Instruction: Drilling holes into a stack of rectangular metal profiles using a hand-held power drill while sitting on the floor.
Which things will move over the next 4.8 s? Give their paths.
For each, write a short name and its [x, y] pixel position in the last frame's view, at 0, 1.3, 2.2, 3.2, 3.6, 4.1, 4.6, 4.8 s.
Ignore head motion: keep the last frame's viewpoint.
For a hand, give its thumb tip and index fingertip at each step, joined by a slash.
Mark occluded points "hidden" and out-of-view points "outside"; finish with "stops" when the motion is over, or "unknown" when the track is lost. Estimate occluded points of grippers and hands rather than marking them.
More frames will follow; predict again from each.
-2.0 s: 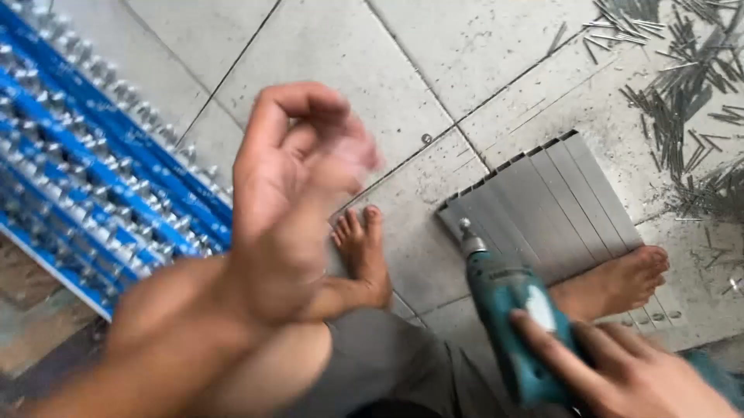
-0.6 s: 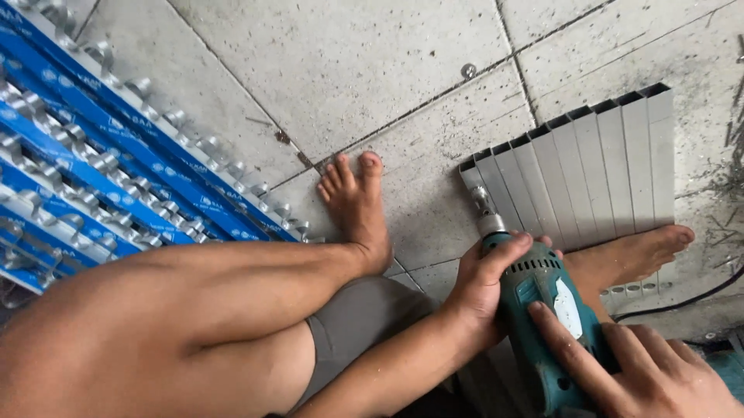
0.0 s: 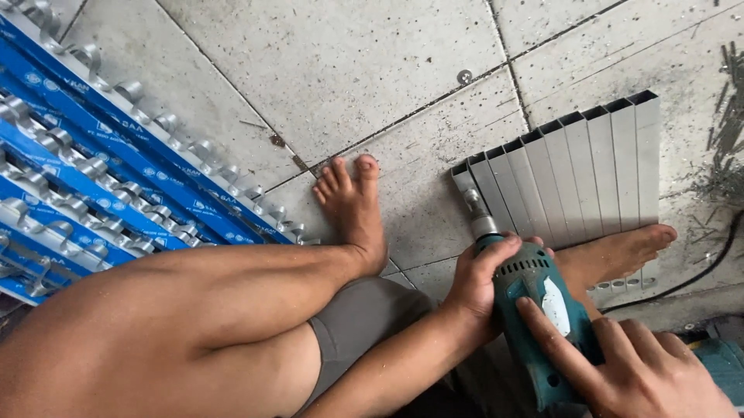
teal corded power drill: [536, 307] [530, 301] [527, 295] [520, 292] [526, 288] [534, 294] [526, 290] [527, 290]
left hand: [512, 243]/[523, 241] [488, 250]/[495, 248] [494, 253]/[499, 249] [496, 249]/[499, 251] [496, 250]/[500, 236] [490, 249]/[488, 227] stops
right hand: [583, 354]/[524, 306] [580, 366]/[522, 298] [590, 354]/[521, 283] [589, 376]/[528, 276] [598, 384]/[527, 284] [542, 404]/[534, 295] [572, 377]/[525, 286] [581, 378]/[526, 287]

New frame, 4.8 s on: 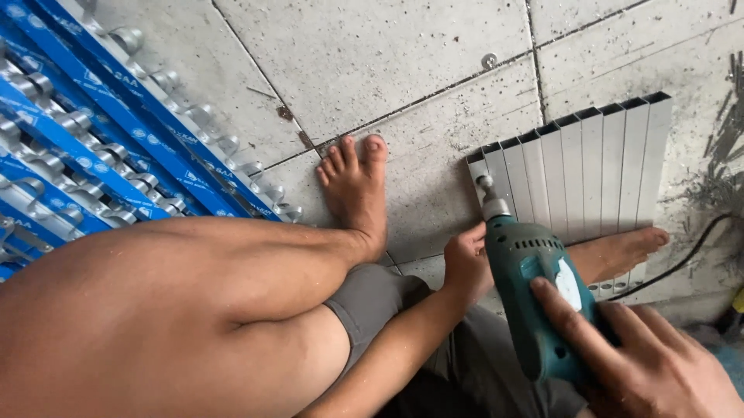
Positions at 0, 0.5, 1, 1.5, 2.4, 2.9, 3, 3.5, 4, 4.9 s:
teal corded power drill: [539, 288] [562, 308] [557, 285] [553, 284] [554, 287] [569, 292] [571, 291] [569, 291] [556, 288] [553, 276]
left hand: [500, 246]/[493, 224] [488, 244]/[476, 221] [529, 206]/[553, 218] [524, 210]/[549, 217] [525, 213]/[549, 222] [539, 216]/[562, 223] [539, 213]/[560, 221] [539, 214]/[561, 222] [528, 208]/[563, 220] [516, 207]/[541, 210]
right hand: [588, 376]/[542, 284] [589, 388]/[559, 318] [583, 349]/[546, 293] [582, 347]/[541, 288] [590, 350]/[543, 297] [584, 367]/[563, 296] [581, 373]/[562, 295] [585, 375]/[558, 297] [613, 325]/[535, 288] [609, 330]/[545, 271]

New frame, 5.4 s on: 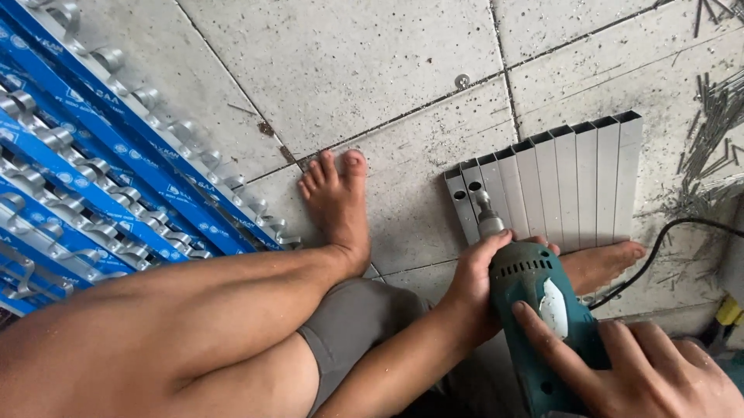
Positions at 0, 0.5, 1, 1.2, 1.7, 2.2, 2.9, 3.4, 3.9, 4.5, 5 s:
teal corded power drill: [536, 309] [546, 315] [548, 316] [549, 315] [546, 312] [548, 307] [549, 305] [541, 302] [544, 296] [564, 326] [552, 311]
left hand: [503, 232]/[540, 243] [515, 233]/[550, 248] [516, 236]/[552, 251] [516, 234]/[553, 250] [511, 233]/[528, 240] [515, 228]/[527, 234] [516, 226]/[528, 231] [511, 225]/[519, 230] [513, 224]/[521, 230] [531, 254]/[544, 252] [522, 245]/[537, 244]
right hand: [582, 358]/[521, 307] [566, 383]/[532, 316] [572, 383]/[533, 319] [576, 384]/[534, 318] [553, 398]/[531, 308] [545, 410]/[534, 301] [552, 402]/[540, 296] [569, 383]/[535, 290] [571, 385]/[555, 280] outside/[555, 326] [572, 408]/[550, 313]

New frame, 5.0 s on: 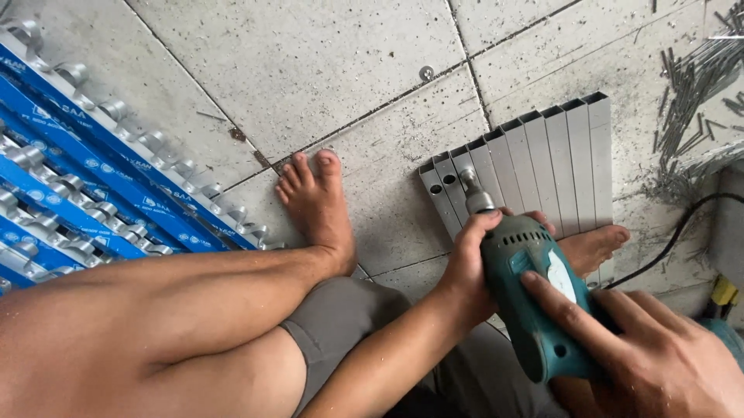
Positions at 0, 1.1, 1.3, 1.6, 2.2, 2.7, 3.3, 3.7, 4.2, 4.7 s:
teal corded power drill: [532, 279] [549, 290] [550, 287] [546, 288] [537, 283] [538, 282] [533, 280] [538, 275] stops
left hand: [494, 216]/[510, 215] [508, 219]/[526, 228] [505, 217]/[524, 225] [503, 218]/[519, 222] [498, 212]/[515, 217] [497, 214]/[512, 214] [496, 214]/[516, 213] [498, 209]/[513, 214] [500, 208]/[512, 208] [502, 197]/[520, 207]
right hand: [567, 377]/[531, 282] [562, 388]/[541, 284] [579, 381]/[553, 275] [576, 375]/[542, 277] [561, 368]/[535, 266] [565, 375]/[538, 265] [574, 360]/[528, 270] [563, 363]/[539, 259] [569, 366]/[538, 261] [550, 361]/[555, 256]

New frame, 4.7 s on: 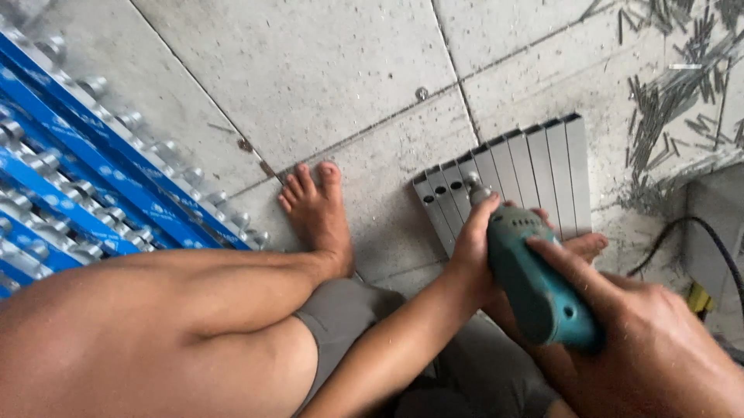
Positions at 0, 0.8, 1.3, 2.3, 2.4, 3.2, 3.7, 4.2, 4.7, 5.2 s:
teal corded power drill: [531, 261] [534, 274] [527, 253] [530, 257] [534, 262] [537, 263] [542, 267] [558, 279] [560, 285] [551, 279]
left hand: [493, 196]/[508, 205] [496, 216]/[513, 216] [492, 201]/[536, 198] [493, 202]/[506, 207] [497, 203]/[513, 205] [497, 205]/[513, 208] [502, 211]/[519, 211] [504, 205]/[520, 214] [536, 211]/[530, 217] [516, 205]/[522, 214]
right hand: [542, 334]/[541, 240] [557, 365]/[528, 286] [554, 335]/[534, 235] [567, 340]/[541, 244] [570, 331]/[548, 250] [574, 351]/[551, 252] [587, 360]/[555, 256] [595, 362]/[570, 295] [600, 346]/[575, 305] [595, 359]/[560, 289]

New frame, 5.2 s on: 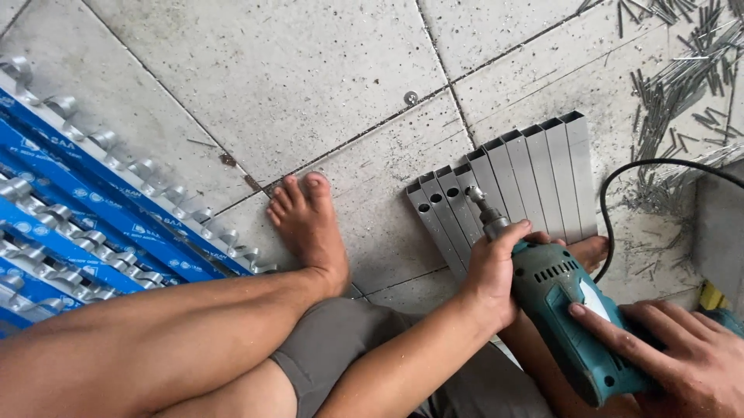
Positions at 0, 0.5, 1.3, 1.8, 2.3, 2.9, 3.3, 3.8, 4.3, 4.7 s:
teal corded power drill: [566, 304] [556, 300] [545, 289] [558, 299] [548, 290] [588, 294] [595, 293] [598, 290] [609, 292] [619, 292]
left hand: [527, 225]/[534, 233] [514, 222]/[533, 235] [505, 220]/[516, 228] [516, 220]/[581, 232] [569, 239]/[552, 230] [606, 241]/[587, 224] [617, 244]/[596, 228] [636, 259]/[615, 235] [654, 262]/[635, 246] [668, 267]/[648, 250]
right hand: [615, 387]/[576, 314] [594, 378]/[557, 304] [612, 340]/[541, 293] [602, 369]/[560, 305] [578, 357]/[586, 280] [705, 137]/[727, 115] [690, 139]/[691, 119] [711, 196]/[731, 183] [719, 191]/[735, 182] [729, 189]/outside

